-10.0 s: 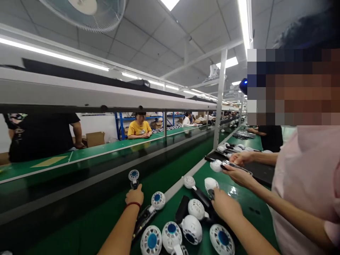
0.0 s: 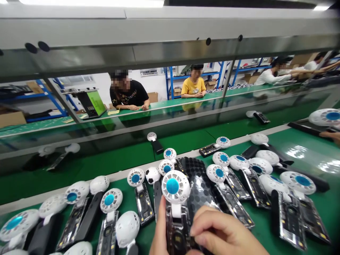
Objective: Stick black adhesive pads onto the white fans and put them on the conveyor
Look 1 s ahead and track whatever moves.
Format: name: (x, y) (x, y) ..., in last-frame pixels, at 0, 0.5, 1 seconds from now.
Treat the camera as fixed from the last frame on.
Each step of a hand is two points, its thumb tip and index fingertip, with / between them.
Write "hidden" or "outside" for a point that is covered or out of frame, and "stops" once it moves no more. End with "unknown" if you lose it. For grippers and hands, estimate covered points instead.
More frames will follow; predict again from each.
white handheld fan with black handle: (182, 213) (177, 208) (176, 211)
small round black adhesive pad: (190, 234) (187, 232) (181, 240)
right hand: (196, 239)/(192, 241) (191, 227)/(190, 236) (187, 238)/(185, 248)

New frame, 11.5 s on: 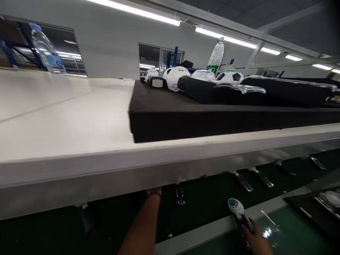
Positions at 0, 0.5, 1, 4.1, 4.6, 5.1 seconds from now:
white handheld fan with black handle: (240, 217) (277, 242) (276, 247) stops
white handheld fan with black handle: hidden outside hidden hidden outside (106, 200)
left hand: (164, 179)/(161, 175) outside unknown
right hand: (246, 219)/(247, 216) outside/(277, 248) outside unknown

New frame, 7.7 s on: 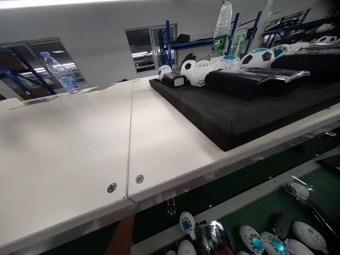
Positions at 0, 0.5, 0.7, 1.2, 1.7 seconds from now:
white handheld fan with black handle: hidden (137, 222) outside outside (147, 226)

